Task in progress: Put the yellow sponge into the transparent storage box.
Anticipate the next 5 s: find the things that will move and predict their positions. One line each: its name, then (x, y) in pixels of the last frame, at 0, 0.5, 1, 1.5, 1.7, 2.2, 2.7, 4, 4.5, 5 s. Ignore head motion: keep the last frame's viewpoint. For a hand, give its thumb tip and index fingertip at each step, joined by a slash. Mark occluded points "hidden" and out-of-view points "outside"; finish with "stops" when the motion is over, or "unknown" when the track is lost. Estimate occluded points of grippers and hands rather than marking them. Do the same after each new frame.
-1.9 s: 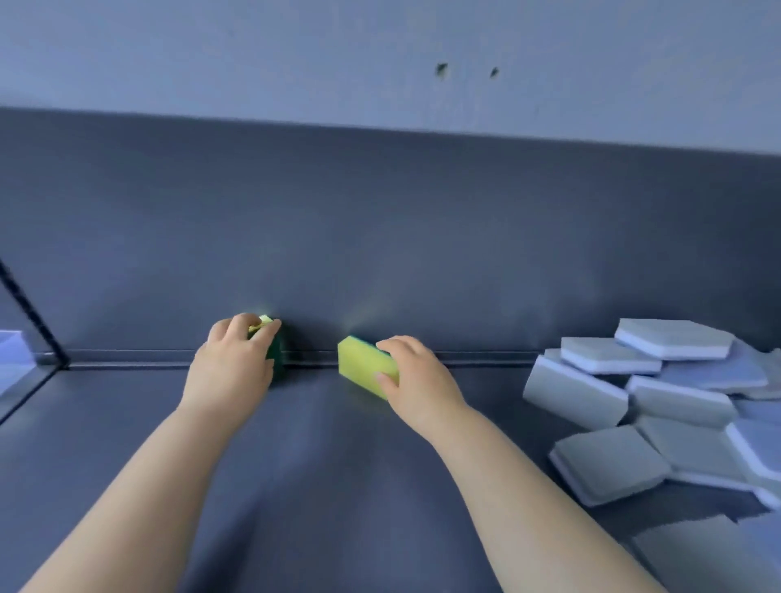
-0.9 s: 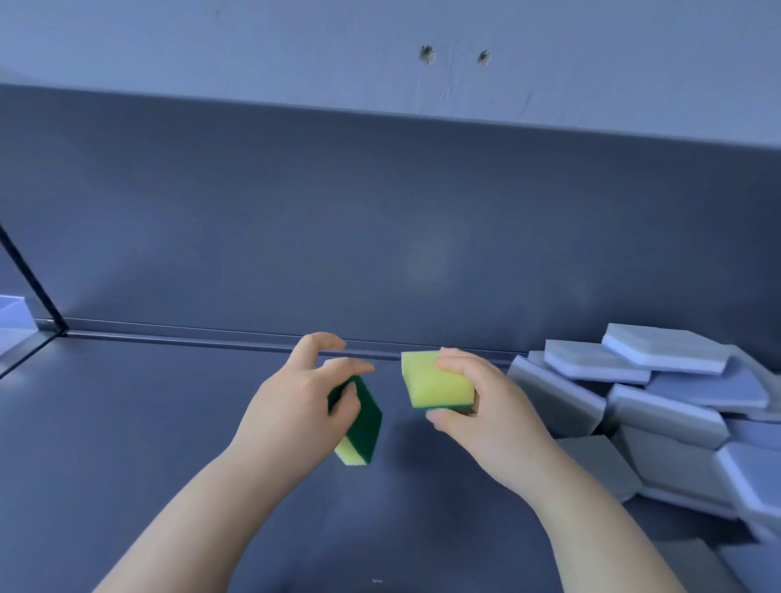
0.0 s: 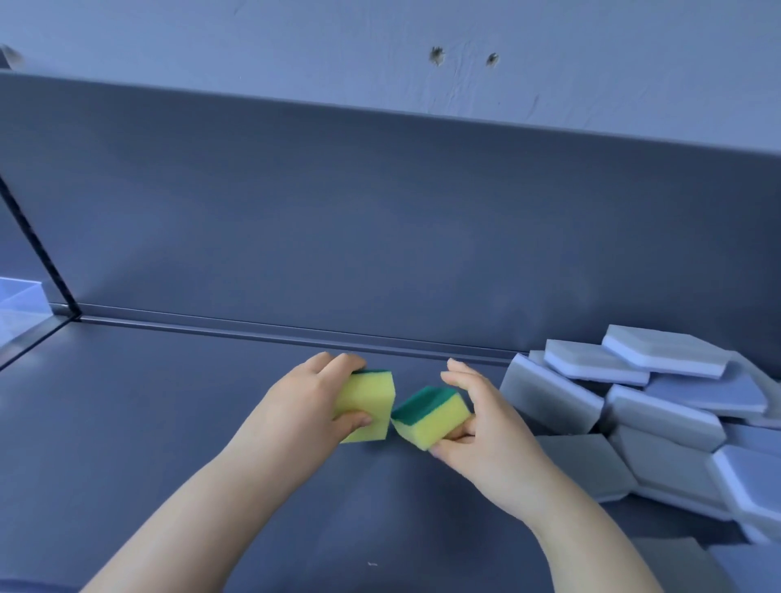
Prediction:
yellow sponge with green pad: (364, 405) (333, 409) (99, 491) outside outside outside outside outside outside outside
yellow sponge with green pad: (431, 417) (423, 430) (250, 468) outside outside outside outside outside outside outside
left hand: (376, 408)/(368, 359) (339, 416)/(335, 365) (92, 521)/(110, 443) unknown
right hand: (422, 441)/(434, 374) (424, 429)/(442, 408) (245, 477)/(247, 448) outside unknown

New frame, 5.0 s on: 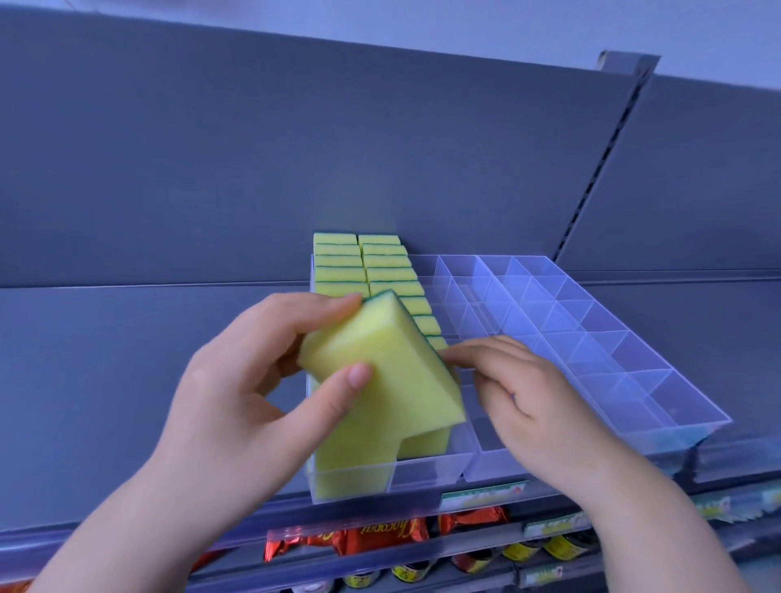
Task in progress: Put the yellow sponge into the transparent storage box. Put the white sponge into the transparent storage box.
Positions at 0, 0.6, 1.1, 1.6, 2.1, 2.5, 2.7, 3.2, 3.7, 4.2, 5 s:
yellow sponge with green pad: (384, 370) (439, 403) (438, 420) (437, 431) (435, 435) (440, 441) (440, 450) (440, 450) hidden hidden hidden
yellow sponge with green pad: (430, 434) (426, 398) (422, 369) (422, 369) (422, 369) (422, 369) (422, 369) (422, 369) hidden hidden hidden
left hand: (365, 362)/(362, 303) (443, 384)/(455, 338) (436, 417)/(440, 391) (417, 415)/(444, 391) (420, 421)/(432, 411) (416, 432)/(440, 407) (423, 434)/(439, 413) outside outside outside outside
right hand: (478, 370)/(424, 358) (500, 375)/(438, 363) (502, 379)/(434, 361) (491, 403)/(425, 363) (484, 391)/(425, 357) (491, 436)/(437, 369) (490, 443)/(433, 357) outside outside outside outside

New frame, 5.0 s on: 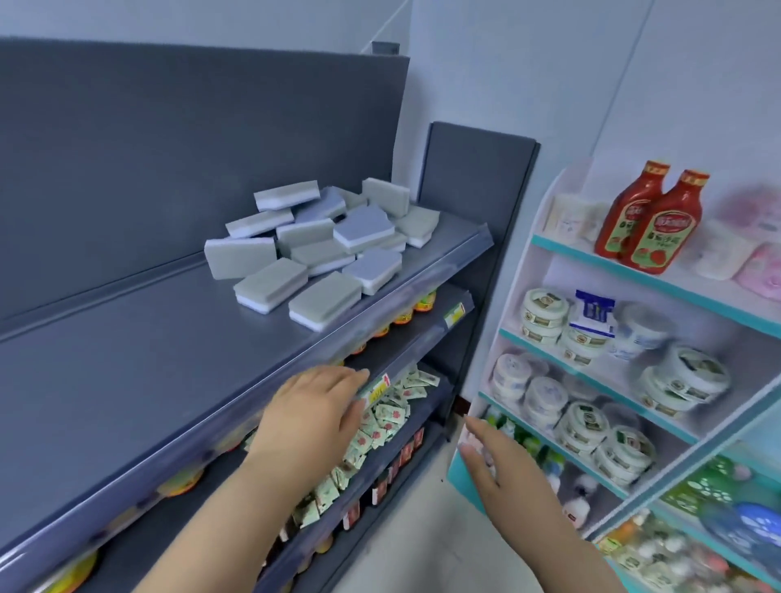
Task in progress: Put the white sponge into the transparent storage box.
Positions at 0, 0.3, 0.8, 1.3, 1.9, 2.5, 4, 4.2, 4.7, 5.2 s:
white sponge with grey pad: (325, 300) (325, 300) (325, 300) (325, 277) (319, 258) (339, 251) hidden hidden hidden hidden
white sponge with blue-grey pad: (372, 268) (372, 268) (372, 268) (370, 263) (364, 233) (378, 229) outside outside hidden hidden
left hand: (359, 403)/(362, 384) (374, 329)/(367, 318) (334, 317)/(322, 294) (335, 303)/(310, 265) (344, 269)/(294, 242) (336, 258)/(304, 219) unknown
right hand: (459, 444)/(459, 410) (478, 340)/(468, 323) (384, 269)/(377, 260) (381, 271)/(378, 246) (389, 248)/(385, 218) (401, 229)/(394, 213) outside unknown

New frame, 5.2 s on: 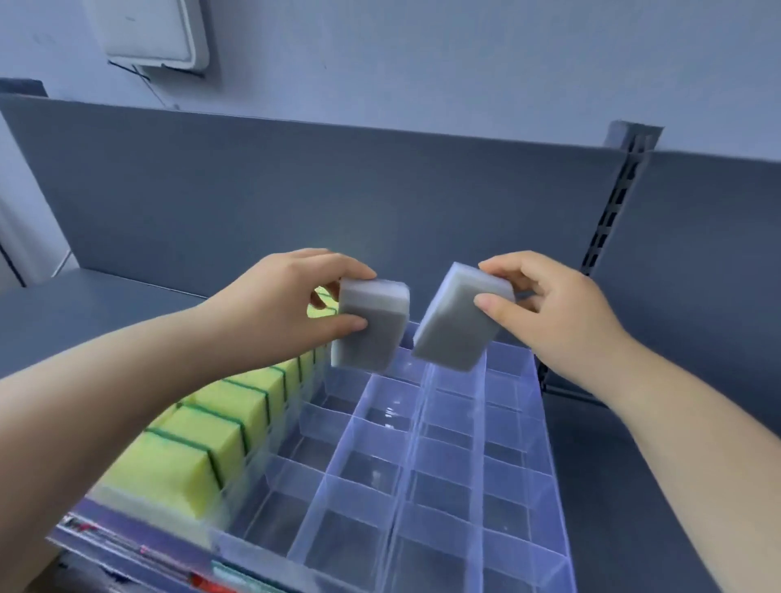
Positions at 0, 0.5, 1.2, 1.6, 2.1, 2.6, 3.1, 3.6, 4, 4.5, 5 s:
white sponge with grey pad: (370, 324) (365, 294) (370, 304) (376, 318) (374, 317) (375, 318) (375, 317) (376, 311) (376, 311) hidden hidden
white sponge with blue-grey pad: (461, 317) (385, 292) (377, 297) (380, 294) (373, 295) (384, 314) (377, 311) (412, 370) (471, 469) hidden hidden
left hand: (363, 321)/(380, 283) (354, 286)/(367, 260) (359, 292)/(365, 271) (364, 307)/(376, 286) (368, 298)/(381, 286) (364, 301)/(377, 298) (360, 298)/(371, 297) (466, 380)/(491, 355) outside unknown
right hand: (479, 296)/(477, 270) (429, 295)/(425, 269) (426, 295)/(423, 275) (429, 289)/(422, 270) (420, 290)/(414, 272) (419, 317)/(418, 300) (414, 313)/(413, 286) (488, 398)/(490, 358) unknown

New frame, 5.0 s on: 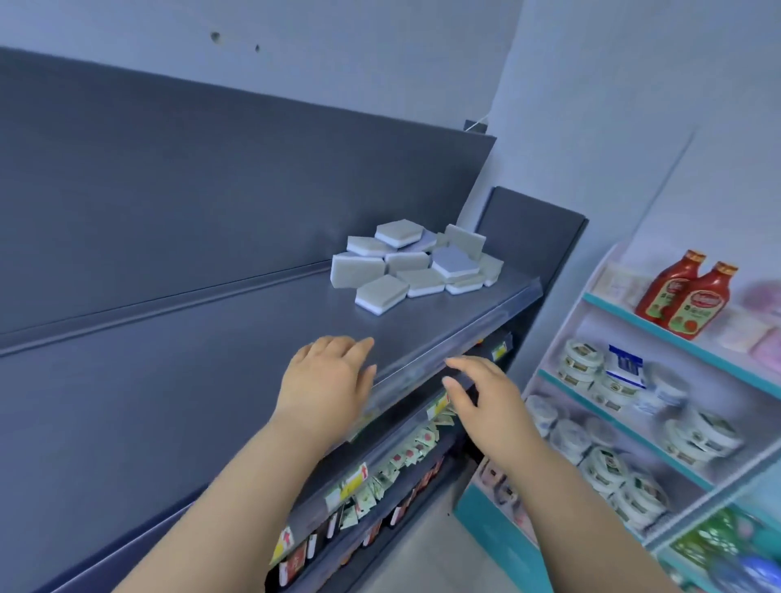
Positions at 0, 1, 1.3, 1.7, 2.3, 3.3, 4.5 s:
white sponge with grey pad: (381, 293) (381, 293) (377, 304) (374, 315) (369, 310) (374, 300) outside
white sponge with grey pad: (421, 282) (421, 282) (412, 285) (412, 289) (415, 274) (423, 276) (76, 577)
left hand: (364, 379)/(361, 356) (392, 304)/(390, 293) (389, 313)/(384, 305) (394, 299)/(366, 277) (388, 289)/(355, 263) (384, 275)/(361, 259) outside
right hand: (444, 377)/(441, 357) (424, 276)/(412, 272) (420, 289)/(405, 285) (411, 292)/(392, 268) (412, 285)/(403, 256) (420, 265)/(419, 247) outside

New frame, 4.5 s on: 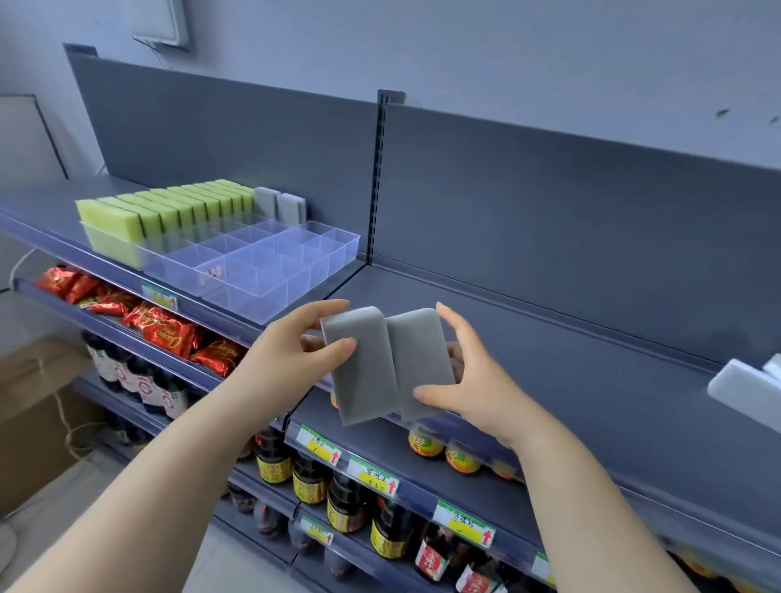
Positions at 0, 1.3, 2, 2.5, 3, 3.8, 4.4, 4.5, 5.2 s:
white sponge with grey pad: (362, 364) (215, 162) (231, 195) (233, 199) (233, 198) (208, 197) (182, 195) (182, 195) hidden
white sponge with grey pad: (421, 363) (265, 172) (263, 188) (262, 200) (271, 216) (273, 217) (273, 217) (273, 217) hidden
left hand: (352, 338)/(353, 297) (221, 165)/(227, 149) (239, 199)/(251, 191) (241, 205)/(255, 196) (243, 201)/(254, 198) (231, 190)/(253, 183) (235, 390)/(281, 370) (245, 467)/(295, 446) (542, 527)/(580, 500)
right hand: (410, 387)/(436, 298) (277, 172)/(279, 151) (274, 190)/(277, 169) (272, 196)/(274, 179) (275, 214)/(280, 202) (251, 203)/(257, 186) (258, 422)/(291, 390) (265, 522)/(308, 485) outside

